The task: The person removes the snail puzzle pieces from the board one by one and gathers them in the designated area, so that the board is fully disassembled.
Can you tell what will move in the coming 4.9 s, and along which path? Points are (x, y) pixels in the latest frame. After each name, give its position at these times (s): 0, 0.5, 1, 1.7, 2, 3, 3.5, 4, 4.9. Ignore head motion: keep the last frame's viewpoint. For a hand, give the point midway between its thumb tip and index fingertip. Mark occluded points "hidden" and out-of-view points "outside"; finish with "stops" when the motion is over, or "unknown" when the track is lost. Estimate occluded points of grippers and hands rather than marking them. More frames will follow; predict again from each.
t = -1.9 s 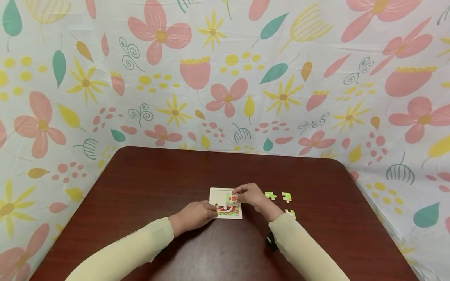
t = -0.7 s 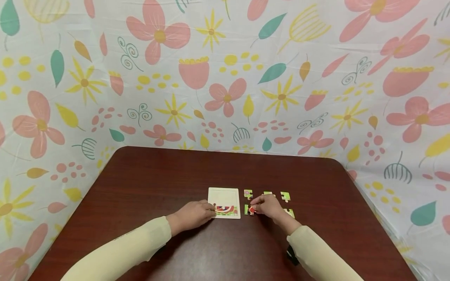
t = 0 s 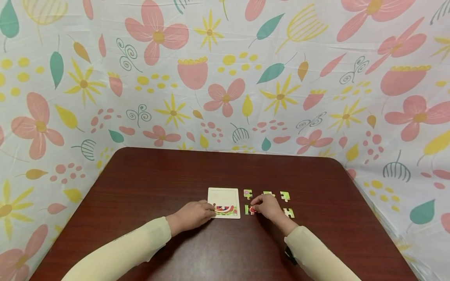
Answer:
right hand: (259, 208) (260, 207) (260, 207) (246, 199) (238, 202) stops

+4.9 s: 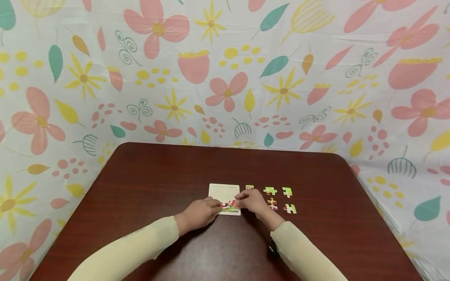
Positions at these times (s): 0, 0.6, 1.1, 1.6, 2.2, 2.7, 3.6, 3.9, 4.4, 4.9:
red and green corner puzzle piece: (234, 206) (252, 212) (274, 219) (289, 225) (294, 226) stops
right hand: (242, 201) (261, 207) (283, 215) (298, 220) (303, 221) (303, 222) (299, 215) (273, 202) (239, 202) (235, 203)

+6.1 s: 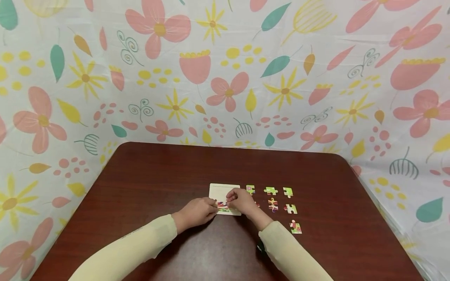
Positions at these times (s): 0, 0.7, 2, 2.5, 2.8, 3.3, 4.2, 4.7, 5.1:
puzzle piece with curved shell stripes: (224, 207) (223, 205) (231, 205) (255, 215) (266, 218) (274, 223) (276, 225) stops
right hand: (234, 203) (235, 204) (243, 201) (267, 212) (278, 216) (285, 221) stops

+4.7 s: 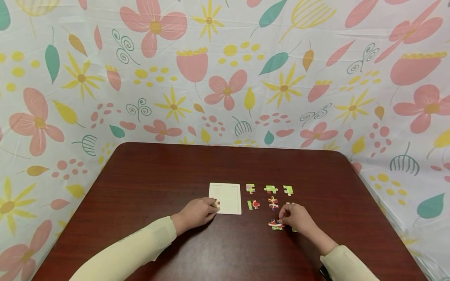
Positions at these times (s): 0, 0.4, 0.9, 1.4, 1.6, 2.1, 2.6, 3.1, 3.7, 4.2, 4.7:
mostly green corner puzzle piece: (218, 205) (218, 205) (218, 205) (218, 205) (216, 205) (217, 205) (217, 205) (216, 205) (215, 205) (229, 204) (262, 220)
left hand: (225, 212) (223, 212) (223, 212) (218, 213) (217, 213) (219, 213) (216, 213) (217, 213) (215, 215) (214, 219) (214, 220)
right hand: (286, 221) (285, 220) (244, 198) (227, 199) (226, 198) (225, 202) (222, 200) (224, 201) (223, 200) (237, 199) (270, 214)

